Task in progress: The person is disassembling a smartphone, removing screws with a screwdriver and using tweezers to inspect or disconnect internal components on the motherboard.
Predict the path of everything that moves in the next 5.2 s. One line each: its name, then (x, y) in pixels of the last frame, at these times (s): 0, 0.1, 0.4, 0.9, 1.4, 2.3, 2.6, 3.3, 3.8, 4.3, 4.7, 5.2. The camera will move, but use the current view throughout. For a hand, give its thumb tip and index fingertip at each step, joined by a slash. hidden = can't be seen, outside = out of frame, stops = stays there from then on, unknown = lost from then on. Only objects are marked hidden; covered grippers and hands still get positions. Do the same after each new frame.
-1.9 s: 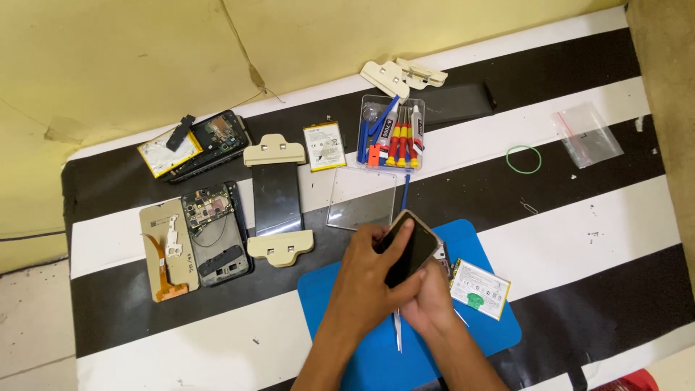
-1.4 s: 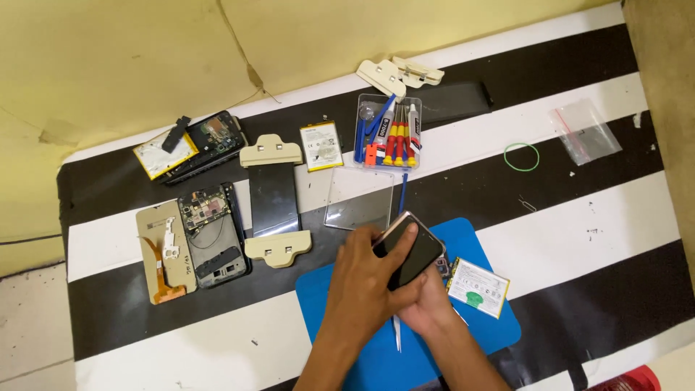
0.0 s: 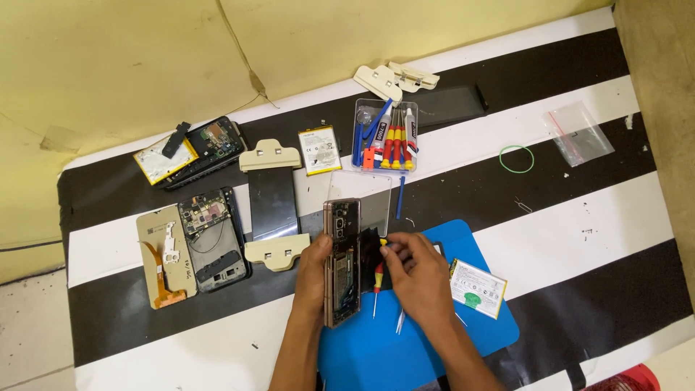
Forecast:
metal tweezers: (401, 319) (401, 319) (404, 299) (410, 252) (374, 222) (381, 234) (379, 244) (356, 258) (357, 261) (372, 259) (379, 255) (355, 259)
left hand: (329, 238)/(350, 237) (320, 237)/(346, 239) (317, 234)/(342, 231) (325, 231)/(350, 238) (330, 222)/(350, 228) (336, 214)/(342, 219) (330, 221)/(335, 219) (315, 229)/(340, 219) (313, 231)/(329, 204) (317, 231)/(344, 226) (329, 209)/(334, 205) (312, 229)/(331, 211)
right hand: (386, 251)/(387, 243) (389, 253)/(390, 246) (408, 264)/(424, 284) (418, 243)/(420, 247) (381, 225)/(384, 218) (379, 237)/(390, 235) (376, 244)/(389, 246) (349, 273)/(362, 272) (354, 271)/(367, 272) (367, 263)/(378, 259) (369, 253)/(380, 256) (360, 270)/(365, 263)

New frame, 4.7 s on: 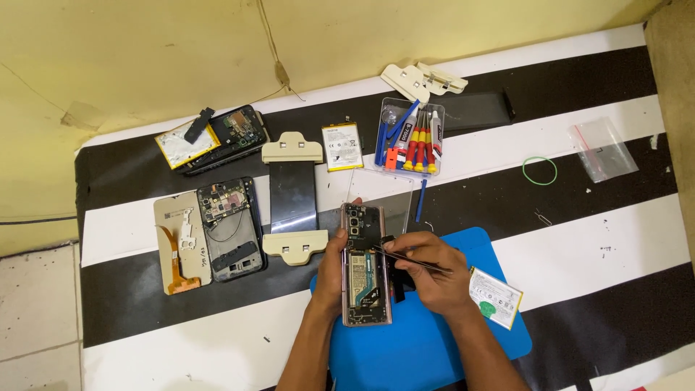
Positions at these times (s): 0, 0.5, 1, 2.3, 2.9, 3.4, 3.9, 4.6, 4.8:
red and yellow screwdriver: (392, 287) (392, 287) (392, 287) (392, 287) (392, 287) (392, 287) (409, 268) (441, 232) (420, 243)
metal tweezers: (413, 261) (388, 263) (399, 264) (443, 237) (435, 239) (435, 264) (409, 336) stops
left hand: (359, 210)/(357, 205) (331, 227)/(350, 210) (332, 230)/(359, 230) (354, 234)/(352, 220) (347, 235)/(366, 200) (336, 230)/(350, 198) (330, 231)/(347, 199) (351, 236)/(360, 201) (368, 235)/(371, 203)
right hand: (393, 257)/(405, 260) (382, 273)/(392, 267) (389, 265)/(399, 268) (426, 234)/(442, 231) (419, 239)/(431, 236) (424, 275)/(429, 256) (409, 288)/(421, 248) (441, 237)/(479, 199) (416, 252)/(448, 219)

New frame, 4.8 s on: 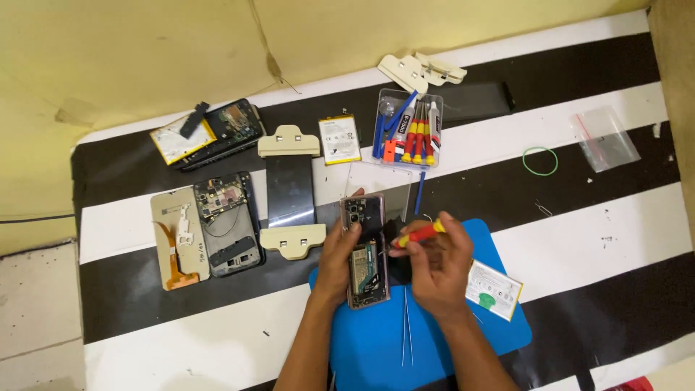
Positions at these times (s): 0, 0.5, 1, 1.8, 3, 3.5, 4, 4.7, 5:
red and yellow screwdriver: (417, 235) (416, 235) (416, 243) (414, 253) (416, 248) stops
left hand: (364, 227)/(368, 196) (365, 224)/(367, 196) (360, 223)/(358, 194) (359, 223)/(357, 193) (365, 230)/(363, 198) (367, 229)/(364, 200) (369, 226)/(365, 194) (370, 224)/(359, 195) (384, 238)/(368, 199)
right hand: (414, 244)/(445, 210) (415, 241)/(441, 209) (409, 252)/(442, 227) (412, 261)/(440, 248) (415, 254)/(441, 235) (419, 245)/(441, 229) (424, 248)/(442, 230) (410, 253)/(438, 232) (423, 251)/(442, 228)

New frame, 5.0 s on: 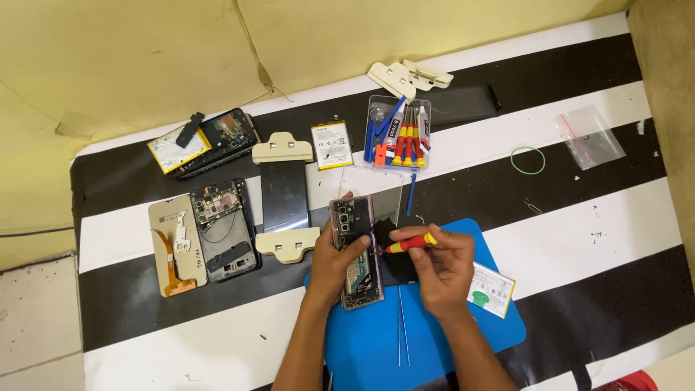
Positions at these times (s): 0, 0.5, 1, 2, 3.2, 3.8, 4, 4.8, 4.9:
opened bronze smartphone with black flap: (356, 252) (359, 252) (361, 252) (361, 252) (361, 252) (399, 256) (401, 254) (355, 231) (344, 232)
red and yellow screwdriver: (408, 243) (411, 246) (410, 253) (405, 243) (425, 235) hidden hidden (411, 267) (418, 264)
left hand: (374, 238)/(359, 201) (376, 249)/(360, 219) (377, 247)/(360, 223) (374, 242)/(362, 222) (373, 244)/(359, 222) (407, 259)/(423, 232) (405, 252)/(423, 232) (372, 238)/(355, 212) (363, 233)/(346, 208)
right hand: (413, 250)/(430, 227) (403, 252)/(426, 236) (404, 254)/(416, 244) (405, 254)/(412, 239) (407, 242)/(440, 209) (401, 240)/(394, 243) (403, 240)/(396, 239) (396, 238)/(383, 227) (401, 238)/(394, 230)

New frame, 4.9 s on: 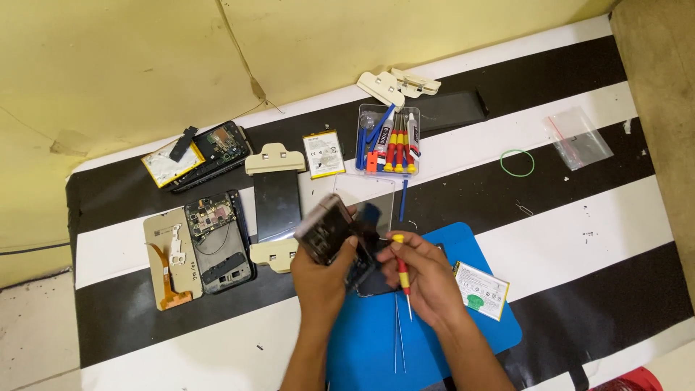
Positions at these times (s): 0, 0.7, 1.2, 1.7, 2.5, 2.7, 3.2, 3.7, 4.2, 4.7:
opened bronze smartphone with black flap: (336, 241) (353, 257) (356, 259) (354, 255) (355, 255) (353, 255) (351, 253) (352, 253) (345, 245) (343, 241)
red and yellow screwdriver: (403, 272) (381, 264) (421, 245) (411, 254) (400, 289) stops
metal tweezers: (397, 333) (397, 333) (397, 333) (397, 333) (415, 255) (398, 224) (393, 237) (400, 231) (363, 241) (359, 243)
left hand: (354, 241)/(336, 217) (343, 243)/(349, 225) (353, 253)/(352, 232) (355, 260)/(349, 226) (353, 254)/(350, 228) (356, 257)/(351, 227) (355, 256)/(346, 225) (346, 250)/(343, 231) (348, 247)/(335, 220) (352, 244)/(328, 218)
right hand: (392, 245)/(385, 237) (369, 266)/(371, 249) (411, 249)/(418, 213) (408, 265)/(411, 237) (415, 280)/(418, 262) (390, 238)/(389, 214) (384, 244)/(391, 235) (386, 233)/(388, 230) (365, 262)/(370, 253) (360, 260)/(367, 273)

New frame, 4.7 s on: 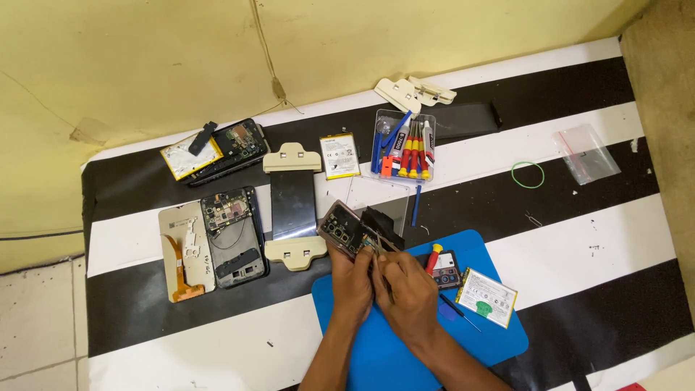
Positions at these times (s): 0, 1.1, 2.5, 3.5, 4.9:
opened bronze smartphone with black flap: (357, 241) (354, 247) (364, 251) (373, 254) (377, 260)
metal tweezers: (380, 243) (410, 253) (418, 242) (409, 259) (422, 262)
left hand: (367, 245)/(343, 218) (363, 251)/(339, 219) (378, 249)/(357, 225) (382, 258)/(367, 232) (386, 268)/(377, 236)
right hand: (377, 260)/(383, 274) (392, 252)/(398, 249) (404, 240)/(403, 243) (393, 249)/(395, 251) (404, 259)/(408, 258)

